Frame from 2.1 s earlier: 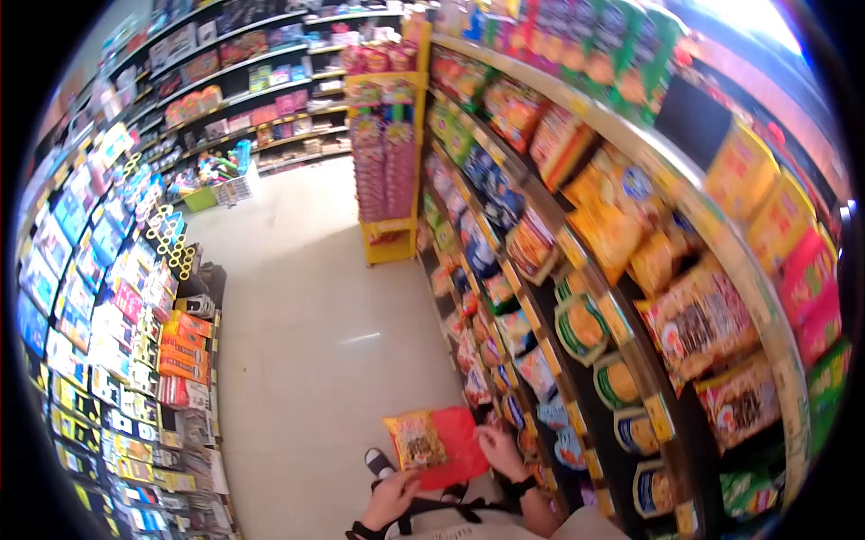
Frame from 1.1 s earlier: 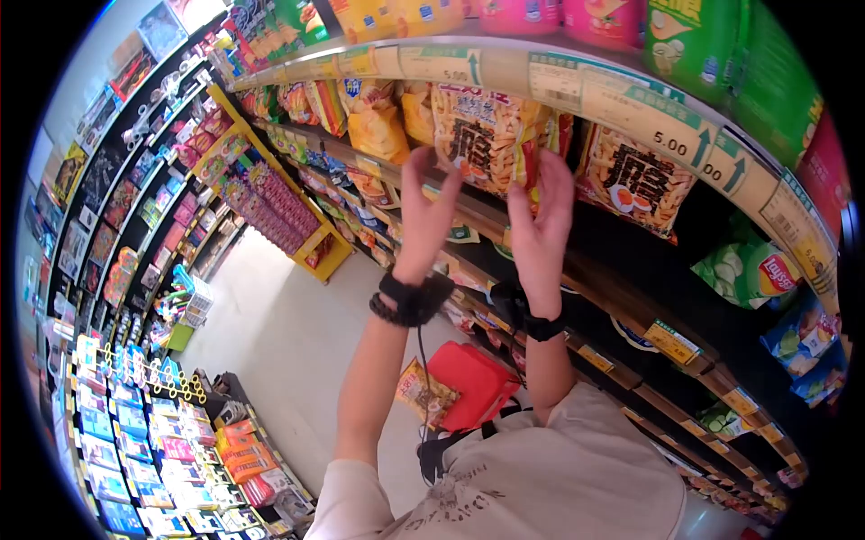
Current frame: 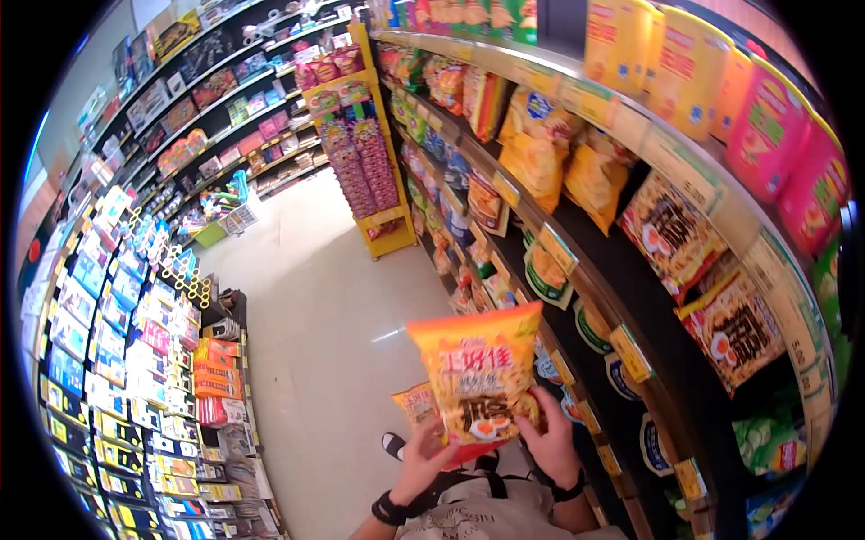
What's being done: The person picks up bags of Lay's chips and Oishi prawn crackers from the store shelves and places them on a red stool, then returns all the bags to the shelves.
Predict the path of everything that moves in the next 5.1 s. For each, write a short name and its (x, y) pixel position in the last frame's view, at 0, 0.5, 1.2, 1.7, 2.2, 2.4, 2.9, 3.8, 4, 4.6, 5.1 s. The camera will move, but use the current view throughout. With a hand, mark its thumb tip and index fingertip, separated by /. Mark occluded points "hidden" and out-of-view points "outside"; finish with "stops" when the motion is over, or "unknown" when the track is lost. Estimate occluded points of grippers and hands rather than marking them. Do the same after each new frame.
yellow Oishi prawn cracker bag: (478, 375) (460, 390) (469, 393) (470, 404) (467, 400) stops
yellow Oishi prawn cracker bag: (735, 329) (735, 329) (735, 329) (735, 329) (735, 329) (735, 329) (735, 329) (744, 338) (743, 349) (695, 404) (456, 411)
left hand: (455, 446)/(444, 422) (436, 436)/(429, 425) (457, 426)/(446, 411) (451, 432)/(443, 417) (419, 428)/(418, 423) (436, 428)/(437, 421) (573, 424)/(584, 404) (711, 329)/(720, 297) (715, 338)/(721, 301) (619, 429)/(629, 399) (449, 474)/(435, 438)
right hand: (521, 420)/(534, 389) (478, 410)/(492, 384) (479, 401)/(485, 391) (479, 403)/(487, 392) (483, 404)/(496, 389) (487, 408)/(489, 396) (636, 407)/(660, 369) (735, 381)/(766, 371) (723, 404)/(760, 389) (695, 482)/(711, 450) (499, 444)/(514, 401)

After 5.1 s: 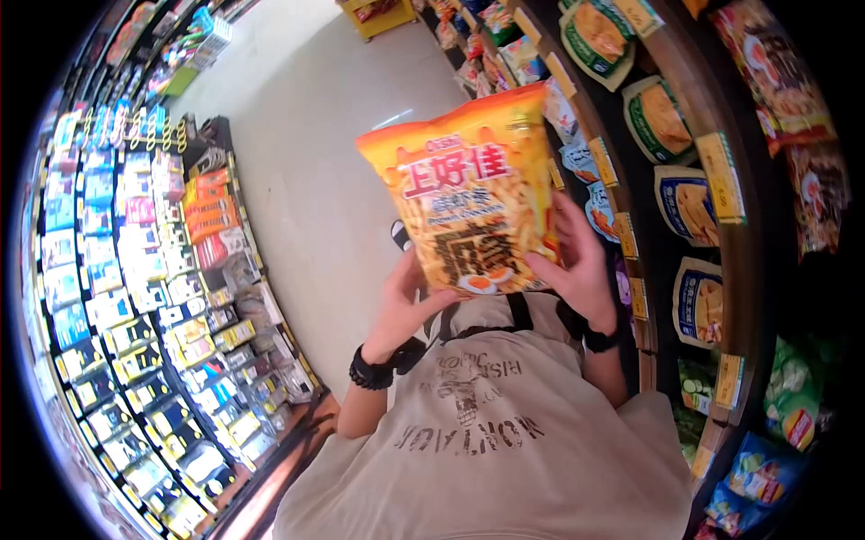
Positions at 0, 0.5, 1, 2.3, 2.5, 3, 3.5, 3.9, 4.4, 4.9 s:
yellow Oishi prawn cracker bag: (468, 200) (366, 234) (413, 186) stops
yellow Oishi prawn cracker bag: (773, 74) (773, 74) (773, 74) (773, 74) (773, 74) (785, 77) (809, 128) (761, 195) (505, 207) (498, 196)
left hand: (456, 295)/(437, 240) (380, 281)/(374, 266) (411, 217)/(408, 208) (720, 234)/(751, 182) (787, 123)/(785, 81) unknown
right hand: (527, 258)/(551, 194) (411, 235)/(409, 214) (438, 194)/(446, 186) unknown

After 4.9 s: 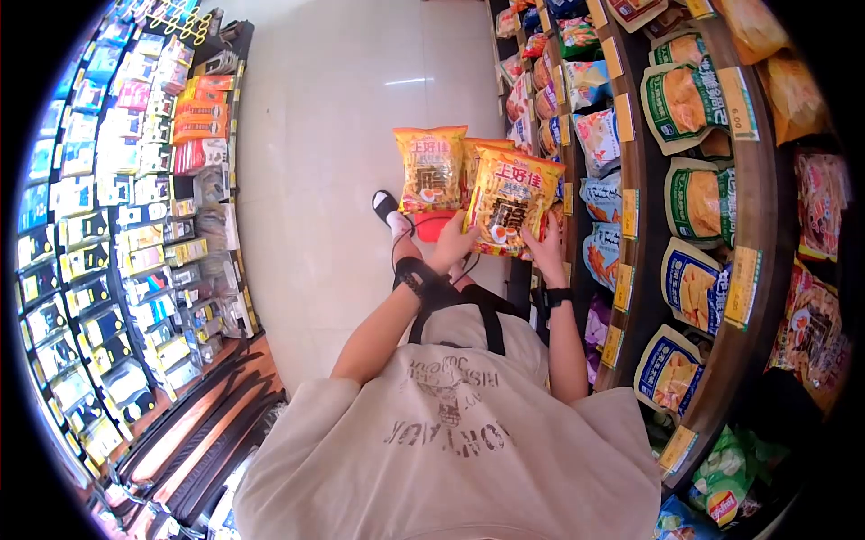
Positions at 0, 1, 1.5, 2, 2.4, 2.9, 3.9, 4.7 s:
yellow Oishi prawn cracker bag: (431, 169) (431, 169) (431, 169) (435, 152) (432, 151) (428, 164) (421, 151) (421, 151)
yellow Oishi prawn cracker bag: (511, 201) (494, 178) (497, 173) (488, 165) (490, 166) (500, 168) stops
yellow Oishi prawn cracker bag: (814, 331) (814, 331) (814, 331) (814, 331) (814, 331) (814, 331) (814, 331) (795, 353)
left hand: (477, 227)/(474, 216) (423, 226)/(423, 210) (437, 238)/(437, 226) (416, 222)/(418, 210) (415, 202)/(418, 194) (414, 193)/(413, 182) (645, 349)/(686, 336) (811, 345)/(824, 329)
right hand: (524, 227)/(543, 207) (509, 190)/(530, 182) (486, 184)/(513, 166) (477, 175)/(505, 156) (478, 178)/(509, 157) (511, 212)/(531, 196) (764, 363)/(787, 338) (801, 410)/(803, 415)

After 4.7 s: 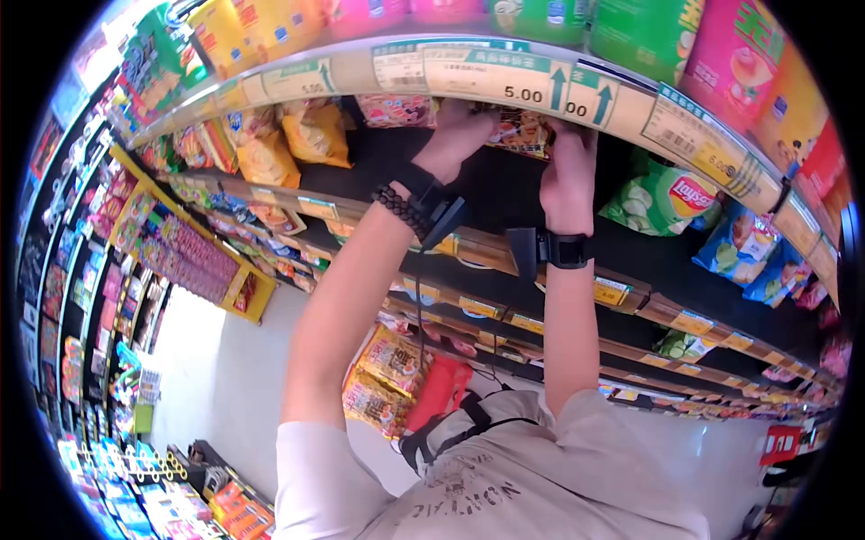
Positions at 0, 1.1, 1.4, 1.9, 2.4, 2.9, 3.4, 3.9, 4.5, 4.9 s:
yellow Oishi prawn cracker bag: (520, 131) (422, 324) (379, 414) (371, 431) (372, 403) (375, 393) (374, 388) (363, 388) stops
left hand: (495, 119)/(489, 94) (404, 395)/(368, 373) (387, 448)/(356, 433) (372, 451)/(369, 444) (347, 417)/(356, 412) (358, 410)/(357, 412) (366, 434)/(362, 433) (388, 392)/(385, 381) (367, 168)/(364, 149) (386, 108)/(383, 96)
right hand: (556, 115)/(571, 100) (435, 379)/(458, 293) (402, 420)/(382, 376) (382, 420)/(371, 402) (373, 393)/(372, 381) (369, 385)/(372, 369) (388, 378)/(389, 367) (370, 354)/(364, 348) (393, 124)/(386, 107) (440, 78)/(446, 68)

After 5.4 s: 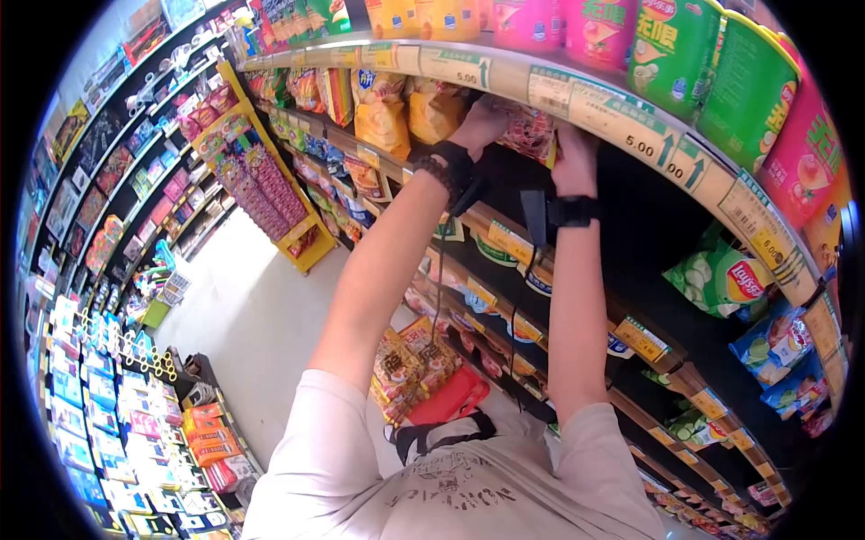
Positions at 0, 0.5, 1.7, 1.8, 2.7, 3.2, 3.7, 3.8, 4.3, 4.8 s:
pink Oishi prawn cracker bag: (527, 132) (552, 187) (404, 360) (405, 359) (428, 338) stops
left hand: (512, 115)/(516, 101) (493, 186)/(494, 165) (399, 382)/(391, 375) (400, 375)/(393, 369) (406, 376)/(397, 368) (358, 383)/(362, 391) (364, 383)/(368, 391) (369, 377)/(369, 381) (377, 418)/(366, 421) (380, 422)/(371, 421)
right hand: (557, 108)/(568, 99) (556, 219)/(584, 194) (415, 349)/(414, 343) (417, 347)/(416, 345) (431, 337)/(443, 322) stops

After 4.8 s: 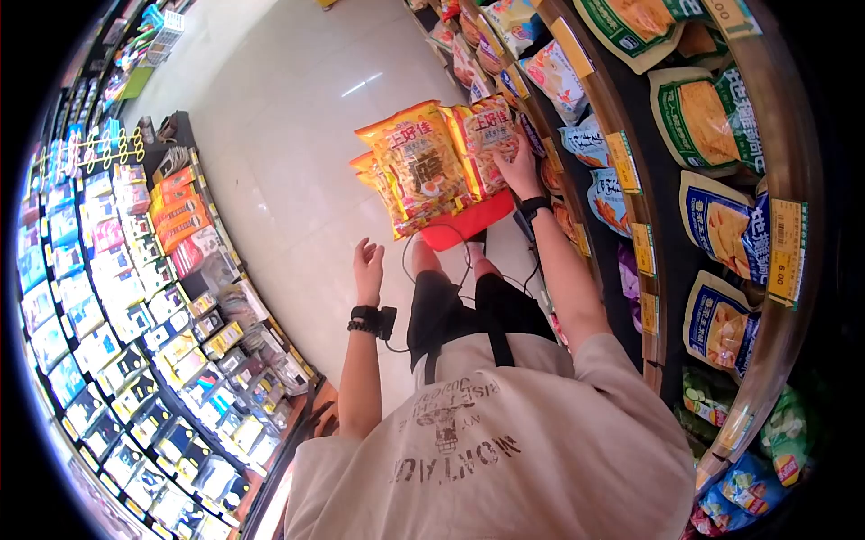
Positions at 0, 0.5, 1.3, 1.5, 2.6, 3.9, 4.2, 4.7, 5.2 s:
yellow Oishi prawn cracker bag: (416, 165) (416, 165) (416, 165) (416, 165) (416, 165) (416, 165) (420, 140) (457, 129) (470, 139)
pink Oishi prawn cracker bag: (488, 144) (508, 142) (497, 135) (461, 133) (425, 111) (465, 111) (486, 198) (523, 255) (529, 269)
left hand: (380, 247)/(368, 238) (382, 260)/(375, 252) (389, 242)/(385, 234) (390, 237)/(386, 227) (363, 243)/(360, 232) (410, 192)/(404, 186) (427, 193)/(417, 200) (468, 160)/(462, 127) (474, 166)/(478, 145)
right hand: (494, 151)/(516, 133) (504, 148)/(522, 135) (522, 161)/(528, 143) (492, 167)/(495, 145) (428, 154)/(428, 113) (479, 170)/(483, 172) (493, 261)/(497, 267) (528, 315)/(529, 317) (522, 319)/(524, 322)

